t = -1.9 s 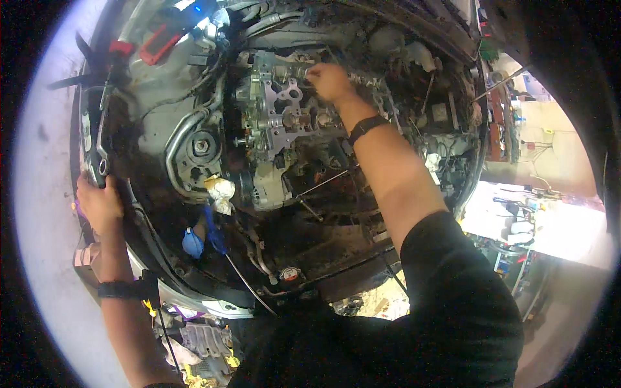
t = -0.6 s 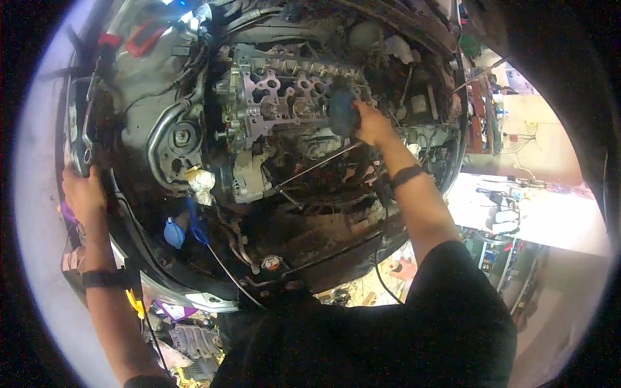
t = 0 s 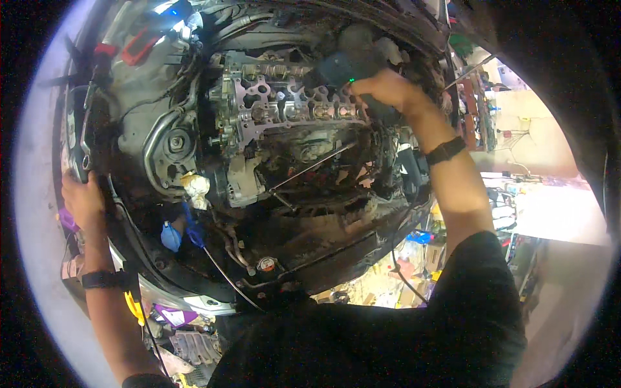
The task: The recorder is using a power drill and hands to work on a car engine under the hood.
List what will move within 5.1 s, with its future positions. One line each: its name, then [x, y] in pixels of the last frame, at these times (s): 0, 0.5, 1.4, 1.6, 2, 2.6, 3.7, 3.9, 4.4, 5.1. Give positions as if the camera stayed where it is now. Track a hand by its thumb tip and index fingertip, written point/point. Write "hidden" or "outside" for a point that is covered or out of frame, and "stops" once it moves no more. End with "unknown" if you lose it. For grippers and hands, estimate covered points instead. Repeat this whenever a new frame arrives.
teal cordless power drill: [342, 68] [322, 60] [318, 62] [318, 61] [318, 62] [318, 63] [328, 38] [308, 31] [277, 43] [277, 53]
left hand: [87, 172]/[67, 171] [86, 173]/[65, 170] [85, 171]/[68, 168] [85, 171]/[67, 169] [84, 171]/[65, 170] [87, 174]/[69, 179] [275, 90]/[265, 86] [259, 86]/[249, 82] [246, 102]/[236, 97] [133, 183]/[129, 169]
right hand: [354, 92]/[363, 100] [336, 86]/[345, 92] [328, 89]/[336, 91] [326, 91]/[333, 91] [323, 92]/[333, 93] [328, 95]/[333, 94] [338, 74]/[335, 67] [317, 68]/[317, 65] [290, 81]/[297, 83] [289, 91]/[296, 87]

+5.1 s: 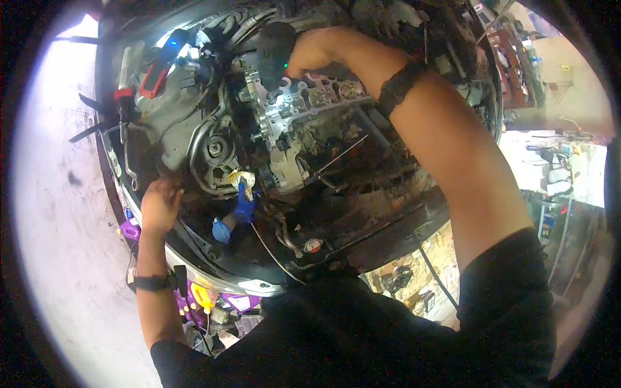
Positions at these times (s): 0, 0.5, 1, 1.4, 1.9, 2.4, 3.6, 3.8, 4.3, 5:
teal cordless power drill: [275, 50] [278, 52] [276, 57] [274, 59] [276, 60] [275, 21] [259, 22] [258, 25] stops
left hand: [179, 192]/[174, 181] [175, 200]/[170, 189] [175, 196]/[170, 185] [251, 121]/[245, 111] [271, 107]/[265, 98] [269, 79]/[261, 74] [180, 179]/[174, 165] [175, 199]/[171, 187] [176, 199]/[170, 188] [190, 161]/[187, 151]
right hand: [296, 82]/[305, 76] [300, 80]/[311, 77] [299, 85]/[311, 81] [292, 87]/[305, 81] [296, 89]/[307, 80] [303, 45]/[316, 41] [278, 47]/[286, 46] [275, 51]/[282, 51] [274, 49]/[280, 47] [274, 53]/[280, 53]

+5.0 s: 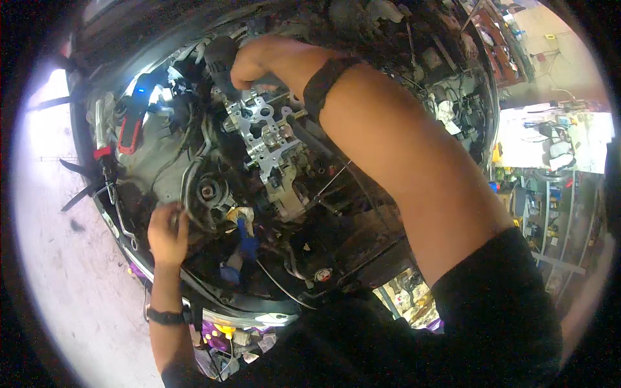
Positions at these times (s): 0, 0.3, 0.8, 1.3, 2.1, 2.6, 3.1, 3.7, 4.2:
teal cordless power drill: [221, 61] [211, 66] [210, 71] [312, 21] [471, 192] [469, 203] [453, 102] [385, 23] [375, 18]
small metal bolt: hidden [203, 130] [214, 118] [224, 108] [329, 48] [340, 53] hidden hidden hidden
left hand: [182, 216]/[177, 207] [213, 127]/[206, 120] [237, 115]/[227, 107] [235, 107]/[230, 103] [338, 53]/[335, 47] [346, 56]/[341, 50] [312, 85]/[303, 78] [163, 260]/[151, 254] [165, 261]/[151, 253]
right hand: [244, 87]/[252, 84] [244, 90]/[251, 88] [249, 91]/[252, 82] [364, 53]/[358, 51] [467, 198]/[464, 185] [463, 207]/[463, 189] [456, 114]/[453, 109] [391, 43]/[391, 45] [383, 38]/[381, 39]

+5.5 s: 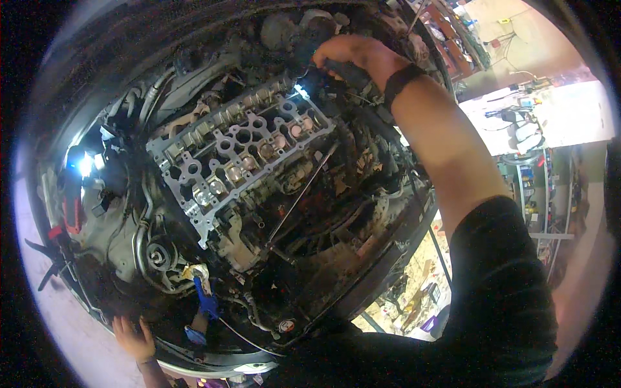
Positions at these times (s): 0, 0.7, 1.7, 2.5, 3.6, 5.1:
teal cordless power drill: [311, 42] [310, 44] [282, 100] [238, 184] [238, 184] [242, 169]
right hand: [317, 64]/[319, 68] [317, 68]/[317, 69] [292, 131]/[298, 103] [299, 83]/[303, 76] [320, 99]/[322, 95] [268, 170]/[253, 147]

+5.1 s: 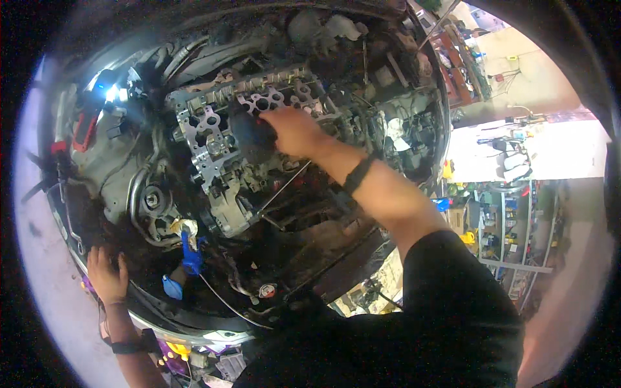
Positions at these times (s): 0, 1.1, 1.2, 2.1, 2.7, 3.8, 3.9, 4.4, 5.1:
teal cordless power drill: [252, 136] [358, 57] [358, 56] [356, 63] [351, 65] [350, 66] [350, 66] [359, 64] [402, 237]
right hand: [279, 136]/[271, 114] [366, 76]/[367, 81] [366, 75]/[369, 81] [359, 81]/[362, 86] [357, 84]/[361, 90] [355, 84]/[361, 92] [355, 85]/[360, 92] [366, 84]/[368, 90] [404, 261]/[402, 253]

